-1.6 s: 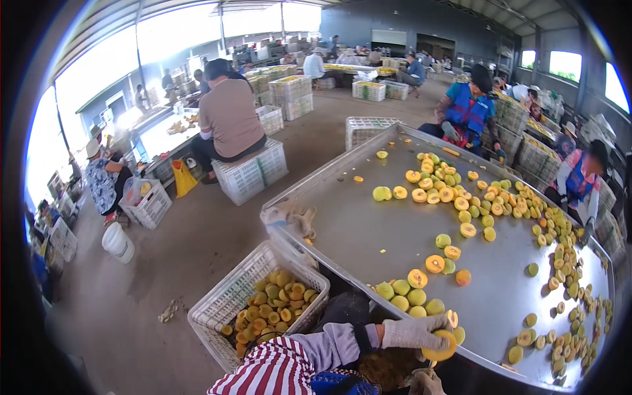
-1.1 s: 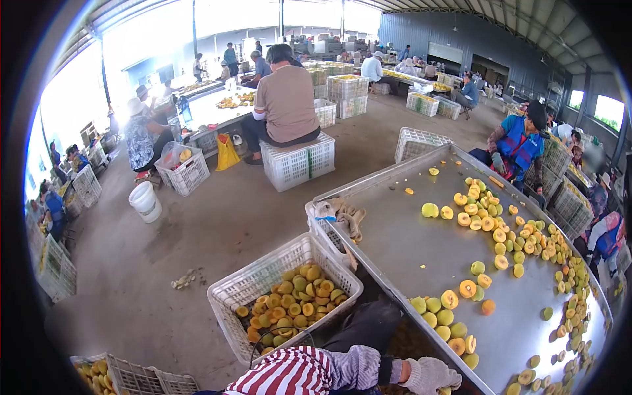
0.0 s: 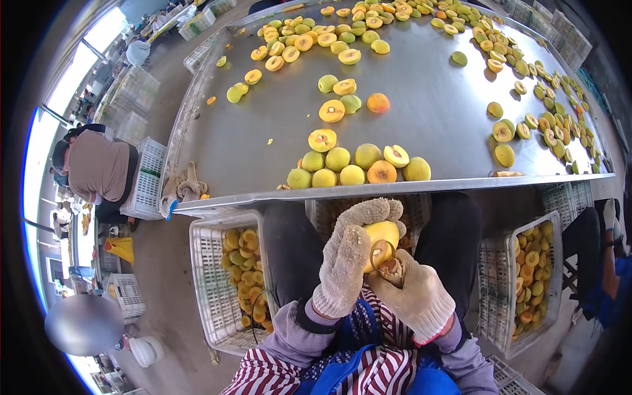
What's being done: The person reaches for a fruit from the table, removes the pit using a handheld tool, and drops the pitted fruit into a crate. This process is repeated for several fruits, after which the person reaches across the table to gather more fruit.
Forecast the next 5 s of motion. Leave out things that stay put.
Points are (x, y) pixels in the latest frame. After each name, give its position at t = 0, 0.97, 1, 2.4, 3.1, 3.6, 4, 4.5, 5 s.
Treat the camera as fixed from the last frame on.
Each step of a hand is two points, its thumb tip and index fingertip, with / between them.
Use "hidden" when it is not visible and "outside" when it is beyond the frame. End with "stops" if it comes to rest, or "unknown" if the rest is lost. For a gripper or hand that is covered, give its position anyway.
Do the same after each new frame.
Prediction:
metal loop pitting tool: (387, 262) hidden hidden (398, 289) (388, 253) (398, 246) (401, 270) (414, 289) (414, 286)
yellow peach half: (379, 243) (394, 285) (393, 277) (349, 221) hidden hidden hidden hidden hidden
yellow peach half with pit: (322, 139) (322, 139) (322, 139) (322, 139) (338, 131) (389, 227) (412, 244) (423, 258) (434, 271)
left hand: (355, 232)/(382, 206) (424, 292)/(442, 263) (426, 294)/(442, 263) (337, 193)/(355, 194) (341, 131)/(326, 124) (378, 198)/(395, 193) (410, 215)/(416, 216) (436, 264)/(432, 254) (435, 264)/(439, 253)
right hand: (369, 281)/(380, 263) (396, 314)/(385, 310) (399, 316)/(385, 311) (390, 313)/(392, 317) (374, 272)/(375, 264) (380, 269)/(391, 257) (379, 278)/(381, 274) (394, 301)/(388, 308) (413, 308)/(389, 302)

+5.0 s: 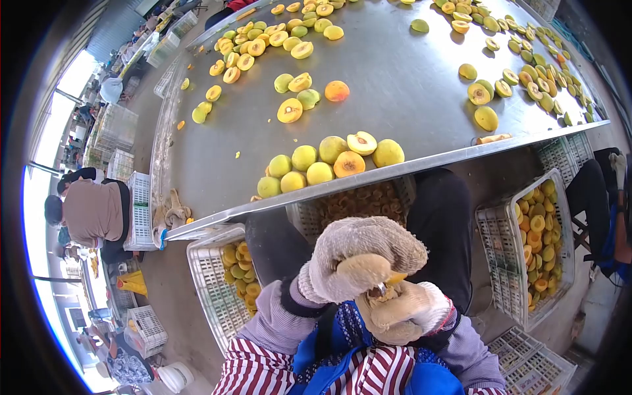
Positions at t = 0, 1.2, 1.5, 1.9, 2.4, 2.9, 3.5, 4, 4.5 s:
metal loop pitting tool: (381, 291) (384, 244) (376, 250) (373, 260) (370, 262) (379, 288) (366, 310) (363, 270) (392, 244)
pale yellow peach half: (361, 142) (363, 137) (352, 209) (341, 220) (355, 245) (360, 250) (366, 254) hidden hidden
left hand: (388, 272)/(399, 255) (372, 149)/(362, 120) (351, 214)/(352, 164) (342, 218)/(335, 196) (331, 240)/(344, 204) (386, 247)/(389, 236) (340, 207)/(388, 231) (328, 175)/(321, 151) (358, 166)/(341, 136)
right hand: (380, 317)/(355, 312) (369, 262)/(379, 259) (365, 267)/(379, 255) (354, 283)/(367, 269) (351, 282)/(363, 257) (352, 303)/(354, 311) (369, 324)/(350, 326) (348, 296)/(359, 301) (372, 265)/(379, 269)

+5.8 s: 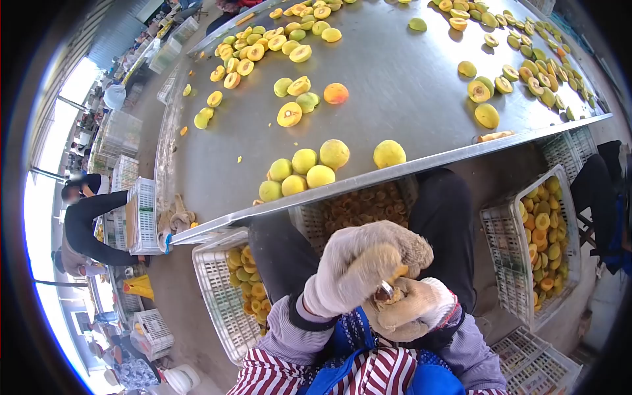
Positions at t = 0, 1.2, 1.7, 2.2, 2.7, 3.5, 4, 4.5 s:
metal loop pitting tool: (386, 291) (392, 241) (396, 256) (403, 261) (396, 257) (441, 230) (382, 261) (388, 273)
large yellow-green peach half: (334, 153) (371, 214) (392, 233) (401, 241) (387, 238) (387, 257) (369, 241) (382, 248)
left hand: (394, 269)/(410, 248) (347, 184)/(384, 181) (374, 229)/(391, 193) (400, 214)/(414, 204) (360, 224)/(391, 195) (396, 262)/(392, 218) (339, 230)/(368, 200) (369, 251)/(381, 219)
right hand: (384, 316)/(369, 320) (371, 261)/(379, 251) (372, 276)/(379, 258) (379, 281)/(380, 285) (372, 275)/(371, 264) (408, 253)/(407, 254) (364, 278)/(374, 267) (359, 286)/(362, 274)

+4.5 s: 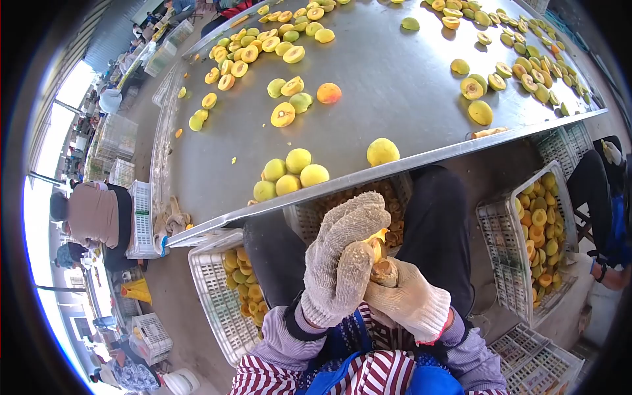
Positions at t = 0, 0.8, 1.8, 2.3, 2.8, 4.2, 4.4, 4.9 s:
metal loop pitting tool: (382, 270) (396, 281) (384, 292) (380, 285) (379, 265) (235, 288) (229, 290) hidden
large yellow-green peach half: (375, 244) hidden (386, 278) (383, 268) (179, 246) hidden hidden hidden
white plastic crate of peach halves: (228, 292) (228, 292) (228, 292) (228, 292) (228, 292) (235, 301) (234, 299) (228, 315)
left hand: (362, 245)/(373, 214) (404, 253)/(411, 227) (364, 265)/(400, 253) (360, 231)/(404, 239) (155, 235)/(165, 221) (279, 296)/(270, 287) (280, 295)/(272, 286) (264, 294)/(265, 288)
right hand: (354, 283)/(356, 271) (371, 298)/(378, 308) (385, 319)/(362, 315) (397, 317)/(372, 323) (371, 297)/(382, 305) (235, 307)/(245, 310) (229, 310)/(239, 312) (273, 348)/(269, 341)

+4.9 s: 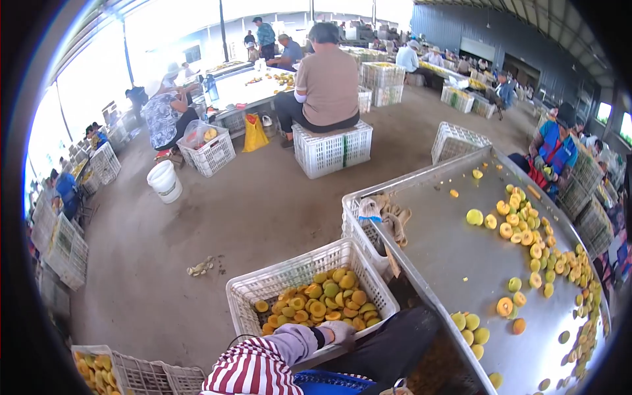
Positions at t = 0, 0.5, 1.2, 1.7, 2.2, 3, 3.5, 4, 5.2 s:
green peach half: (458, 321) (468, 325) (481, 331) outside outside outside outside outside hidden
white plastic crate of peach halves: (310, 298) (329, 301) stops
left hand: (358, 340)/(356, 333) (471, 342)/(472, 325) (497, 334)/(496, 326) (501, 383)/(494, 391) outside outside outside outside/(490, 394) outside

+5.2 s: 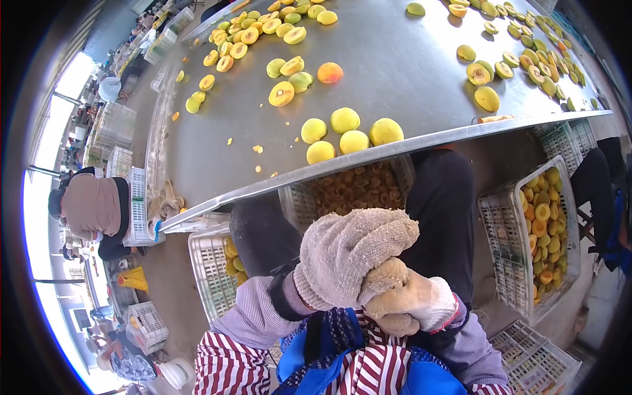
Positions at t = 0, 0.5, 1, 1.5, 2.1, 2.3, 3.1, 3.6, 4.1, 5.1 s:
metal loop pitting tool: hidden (391, 273) (375, 237) (361, 235) (371, 231) (373, 240) (383, 284) (380, 241) (399, 223) (395, 237)
green peach half: hidden (398, 249) (218, 227) hidden hidden hidden hidden hidden hidden hidden
yellow-green peach half: (313, 130) (313, 130) (313, 130) (314, 121) (359, 205) (370, 215) (380, 216) hidden hidden hidden
yellow-green peach half: (345, 119) (345, 119) (345, 119) (345, 119) (345, 119) (345, 119) (345, 119) (345, 119) (349, 133) (389, 211)
left hand: (406, 249)/(400, 224) (394, 248)/(410, 233) (210, 205)/(216, 198) (319, 127)/(306, 107) (339, 177)/(368, 171) (355, 194)/(378, 178) (367, 166)/(402, 197) (299, 158)/(299, 140) (354, 136)/(352, 119) (377, 189)/(401, 183)
right hand: (369, 298)/(377, 306) (388, 301)/(375, 303) (363, 265)/(367, 274) (350, 258)/(362, 255) (354, 253)/(369, 244) (353, 263)/(363, 248) (386, 313)/(374, 315) (370, 265)/(381, 275) (379, 242)/(382, 249) (373, 257)/(373, 248)

